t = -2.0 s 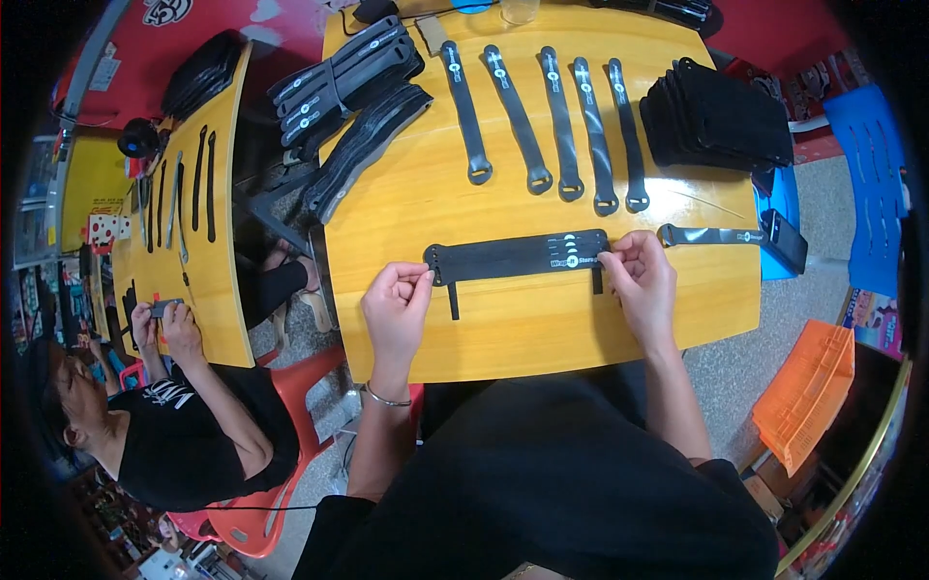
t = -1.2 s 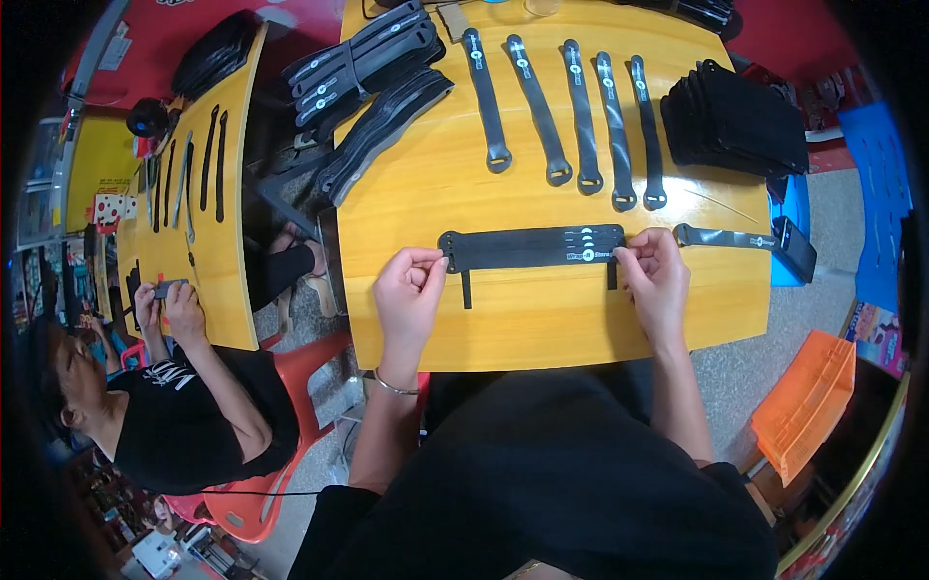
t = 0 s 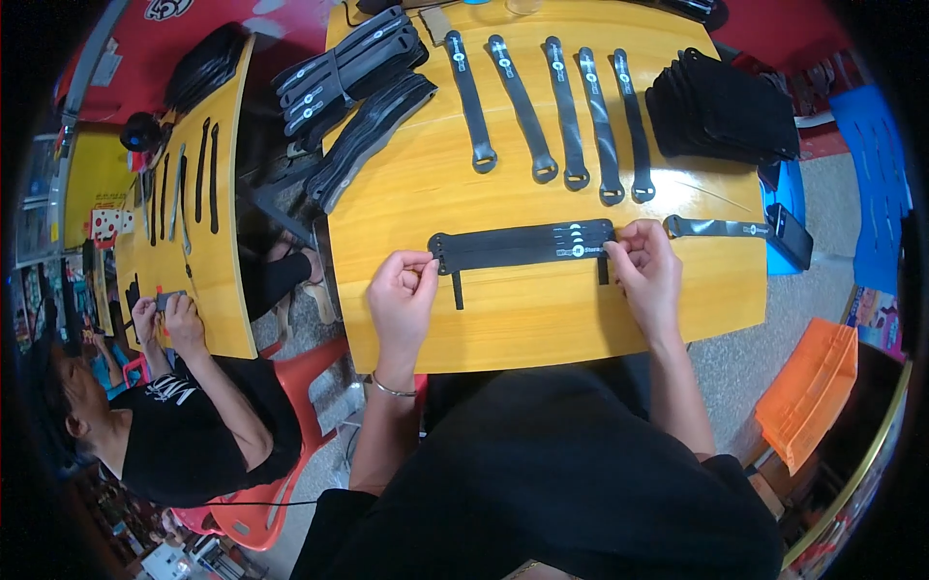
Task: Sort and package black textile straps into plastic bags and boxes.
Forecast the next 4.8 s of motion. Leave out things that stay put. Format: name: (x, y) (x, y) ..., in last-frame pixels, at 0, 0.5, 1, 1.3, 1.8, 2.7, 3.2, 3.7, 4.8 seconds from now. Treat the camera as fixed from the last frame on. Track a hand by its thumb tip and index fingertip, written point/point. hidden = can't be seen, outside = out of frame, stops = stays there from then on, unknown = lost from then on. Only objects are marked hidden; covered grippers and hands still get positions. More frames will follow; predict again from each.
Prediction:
black strap with white logo: (718, 228) (718, 228) (718, 228) (718, 228) (718, 228) (718, 228) (701, 278) (582, 329) (527, 270)
left hand: (436, 261)/(433, 257) (437, 261)/(432, 253) (438, 262)/(435, 251) (437, 262)/(434, 253) (438, 261)/(433, 252) (544, 313)/(522, 247) (556, 319)/(559, 285) (544, 321)/(546, 313) (440, 277)/(438, 261)
right hand: (614, 241)/(629, 234) (614, 240)/(626, 233) (613, 241)/(625, 234) (613, 240)/(626, 233) (615, 238)/(627, 230) (626, 276)/(639, 232) (687, 267)/(691, 254) (601, 328)/(599, 317) (629, 259)/(624, 246)

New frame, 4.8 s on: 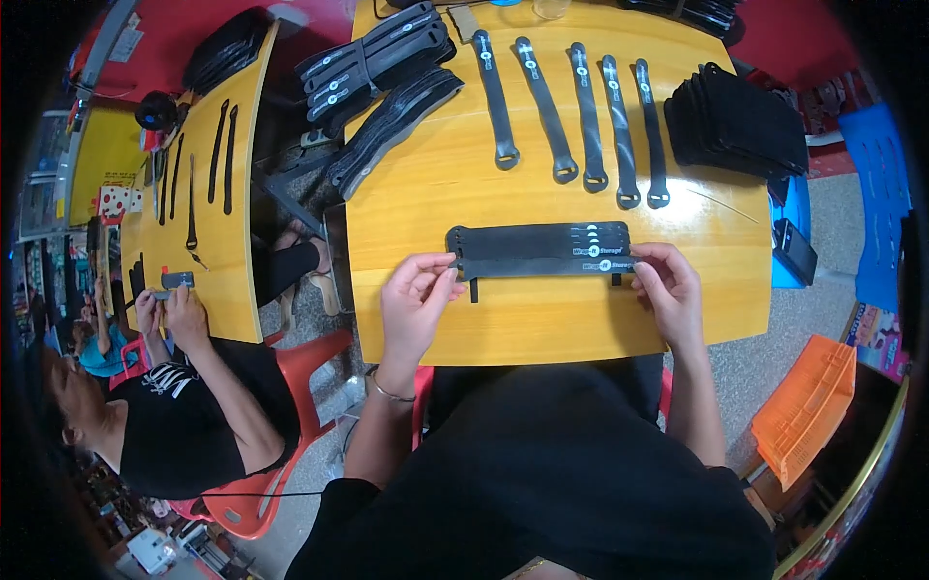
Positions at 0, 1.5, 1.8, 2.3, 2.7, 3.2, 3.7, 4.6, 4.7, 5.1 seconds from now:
right hand: (642, 262)/(637, 249) (633, 257)/(634, 248) (632, 259)/(634, 250) (629, 258)/(635, 246) stops

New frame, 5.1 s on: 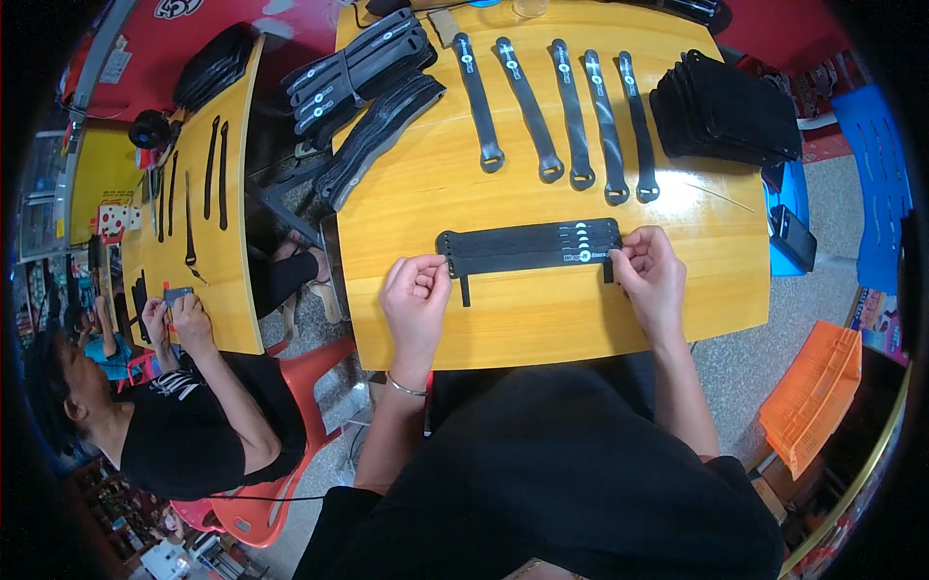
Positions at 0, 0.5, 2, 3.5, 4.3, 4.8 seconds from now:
black strap with white logo: (479, 103) (479, 103) (476, 121) (530, 272) stops
left hand: (446, 265)/(445, 258) (442, 268)/(440, 256) (489, 155)/(466, 122) (447, 274)/(445, 265) stops
right hand: (618, 249)/(632, 241) (623, 250)/(635, 247) (557, 216)/(557, 186) (628, 264)/(624, 254) (624, 260)/(635, 256) (623, 260)/(641, 250)

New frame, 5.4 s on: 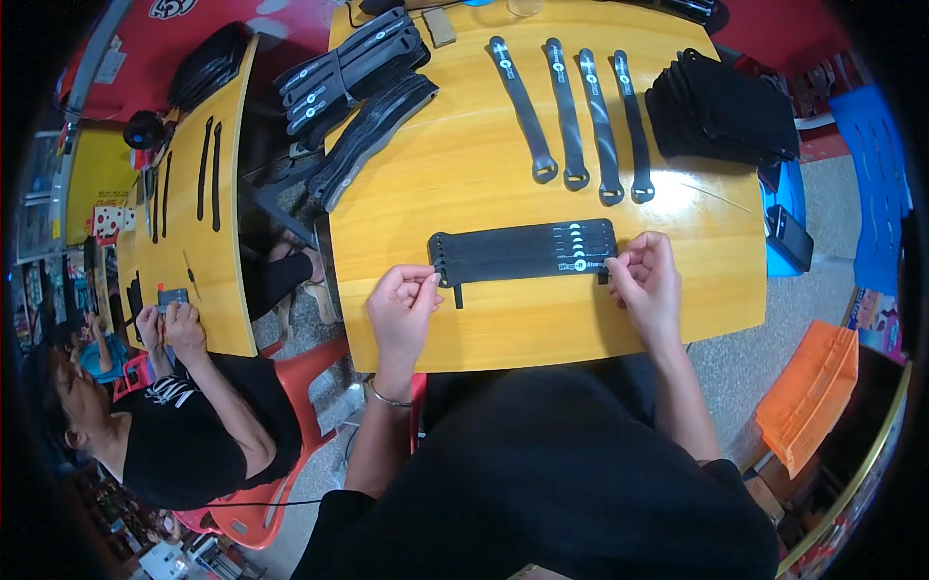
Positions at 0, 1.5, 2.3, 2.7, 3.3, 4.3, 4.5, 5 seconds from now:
left hand: (438, 274)/(434, 270) (439, 275)/(436, 272) (440, 274)/(437, 271) (441, 274)/(437, 269) (441, 273)/(435, 273) (439, 271)/(434, 270) (442, 282)/(436, 274) (551, 329)/(545, 265)
right hand: (614, 257)/(635, 243) (613, 252)/(635, 241) (615, 252)/(636, 242) (615, 252)/(633, 243) (613, 253)/(632, 243) (613, 249)/(630, 242) (617, 248)/(632, 243) (568, 315)/(583, 264)

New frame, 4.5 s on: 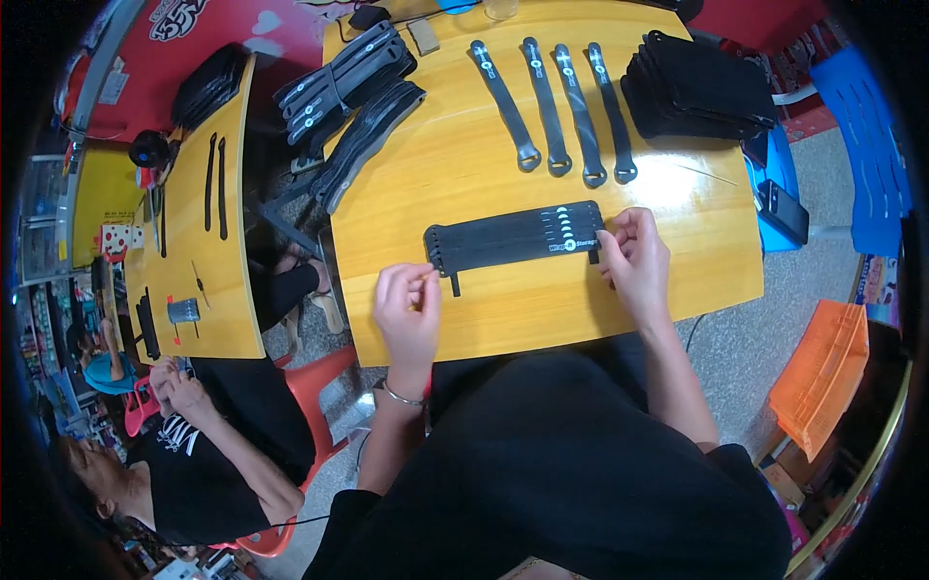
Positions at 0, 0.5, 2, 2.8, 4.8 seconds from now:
black strap with white logo: (507, 104) (507, 104) (547, 295) (520, 267) (520, 262)
left hand: (441, 274)/(435, 267) (549, 315)/(539, 252) (495, 317)/(505, 302) (439, 278)/(437, 271) (441, 270)/(438, 268)
right hand: (608, 231)/(622, 225) (566, 300)/(575, 249) (570, 288)/(553, 278) (617, 253)/(611, 240) (608, 242)/(628, 227)

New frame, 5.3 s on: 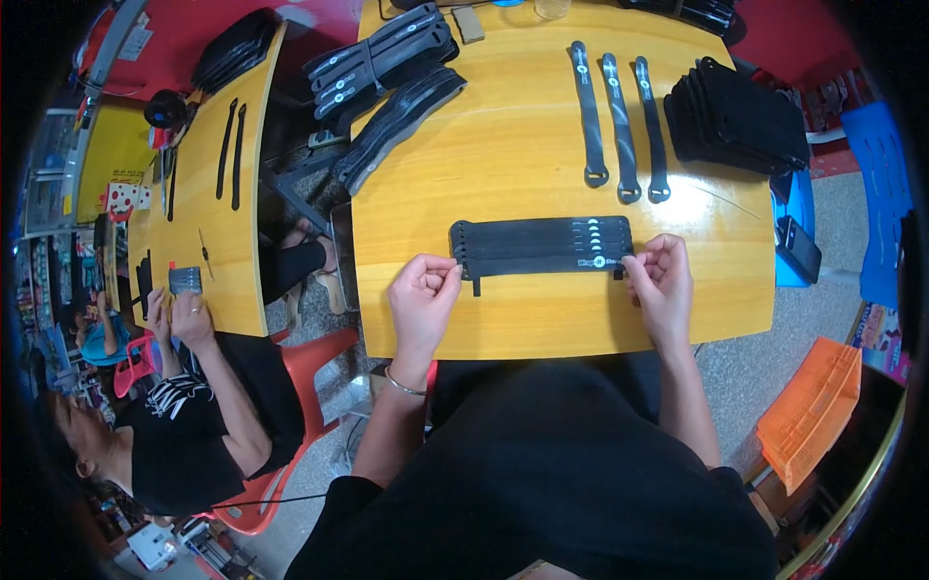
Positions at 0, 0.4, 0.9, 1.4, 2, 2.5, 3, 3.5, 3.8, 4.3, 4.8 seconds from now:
black strap with white logo: (543, 264) (549, 262) (550, 261) (549, 261) (547, 276) (543, 309) (552, 326) (559, 318) stops
black strap with white logo: (589, 113) (589, 113) (589, 113) (589, 113) (589, 113) (589, 113) (589, 113) (589, 113) (589, 113) (548, 115) (615, 279)
left hand: (461, 265)/(457, 263) (459, 265)/(455, 261) (458, 265)/(454, 263) (459, 266)/(455, 263) (461, 264)/(456, 262) (462, 261)/(457, 264) (538, 308)/(531, 261) (572, 320)/(563, 262) (563, 283)/(562, 251) (555, 283)/(558, 256) (528, 293)/(538, 280)
right hand: (630, 254)/(650, 245) (625, 256)/(646, 247) (625, 260)/(644, 250) (624, 260)/(643, 251) (625, 258)/(644, 250) (626, 251)/(646, 244) (630, 255)/(638, 249) (619, 289)/(623, 262) (645, 199)/(643, 189) (559, 135)/(577, 114) (580, 278)/(591, 267)

